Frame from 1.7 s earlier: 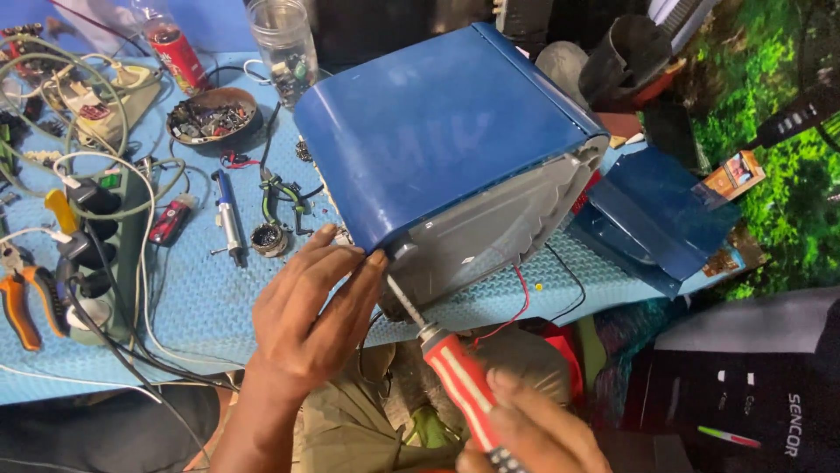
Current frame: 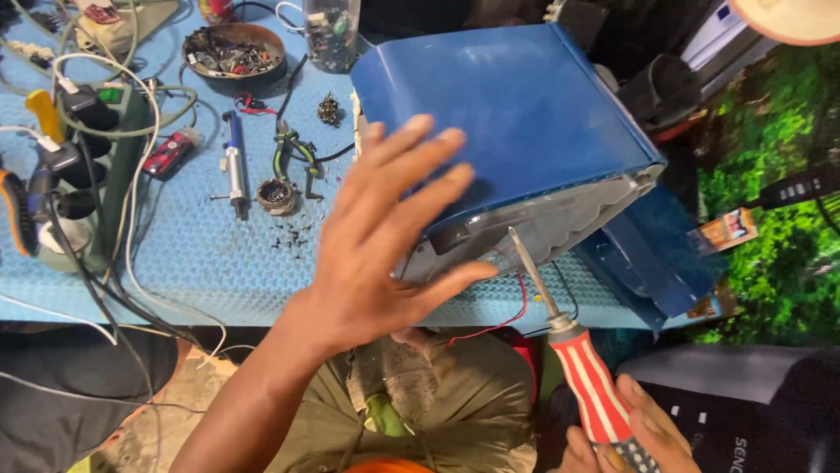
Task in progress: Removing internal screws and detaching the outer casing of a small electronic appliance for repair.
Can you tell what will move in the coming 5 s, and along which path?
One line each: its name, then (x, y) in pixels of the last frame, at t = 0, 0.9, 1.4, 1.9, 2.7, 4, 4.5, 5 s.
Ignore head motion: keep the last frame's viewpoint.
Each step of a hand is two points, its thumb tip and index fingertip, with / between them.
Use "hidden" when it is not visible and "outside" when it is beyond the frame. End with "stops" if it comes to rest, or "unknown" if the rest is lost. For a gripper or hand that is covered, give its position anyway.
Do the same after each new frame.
screwdriver with stars-and-stripes handle: (580, 361) (574, 354) (585, 352) (568, 396) (586, 424) (569, 407) (581, 402) (583, 385)
left hand: (499, 268)/(461, 178) (494, 255)/(483, 206) (498, 253)/(485, 206) (536, 384)/(595, 354) (594, 393)/(600, 374) (580, 411)/(605, 373) (595, 401)/(603, 378) (578, 396)/(580, 372)
right hand: (633, 404)/(591, 441) (617, 428)/(609, 383) (640, 411)/(623, 417) (545, 440)/(576, 436) unknown

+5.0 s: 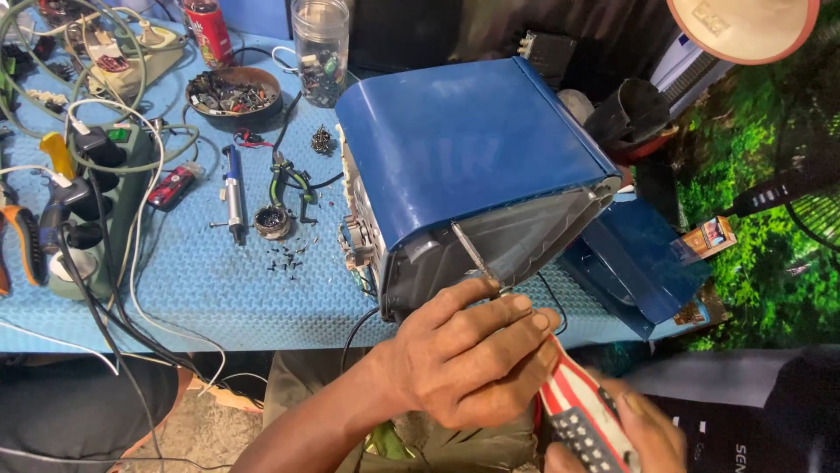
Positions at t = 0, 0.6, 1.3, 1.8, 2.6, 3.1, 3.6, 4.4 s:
screwdriver with stars-and-stripes handle: (562, 376) (533, 337) (530, 340) (593, 347) (610, 363) (652, 391) (687, 362) (654, 298)
blue appliance with grey base: (470, 171) (476, 168) (478, 172) (482, 168) (482, 177) (483, 179) (483, 179) (501, 171)
left hand: (546, 375)/(548, 354) (453, 222)/(455, 224) (462, 230)/(467, 226) (466, 224)/(456, 246) (459, 211)/(449, 217) (299, 232)/(297, 231) (334, 176)/(321, 154) (595, 201)/(577, 174)
right hand: (595, 421)/(590, 380) (571, 402)/(584, 395) (532, 403)/(530, 410) (607, 395)/(595, 420) (602, 436)/(611, 425) (705, 439)/(718, 468) (720, 428)/(733, 419) (662, 347)/(692, 344)

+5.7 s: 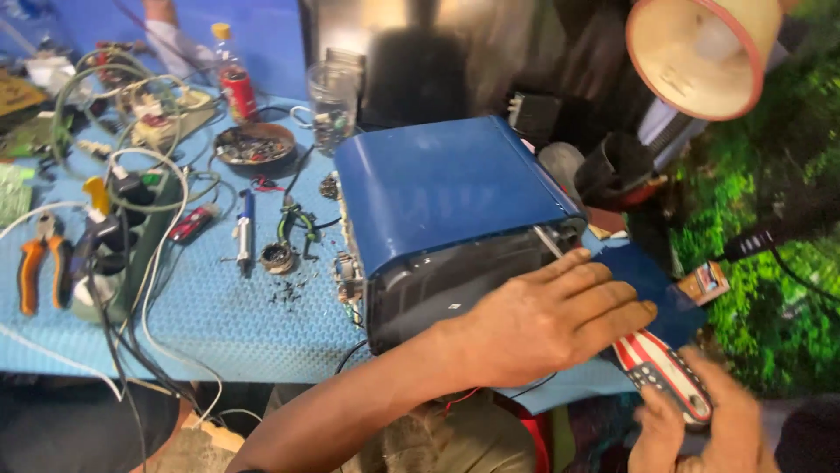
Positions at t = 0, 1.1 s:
left hand: (611, 325)/(647, 308) (619, 317)/(638, 293)
right hand: (659, 374)/(693, 352) (632, 368)/(685, 341)

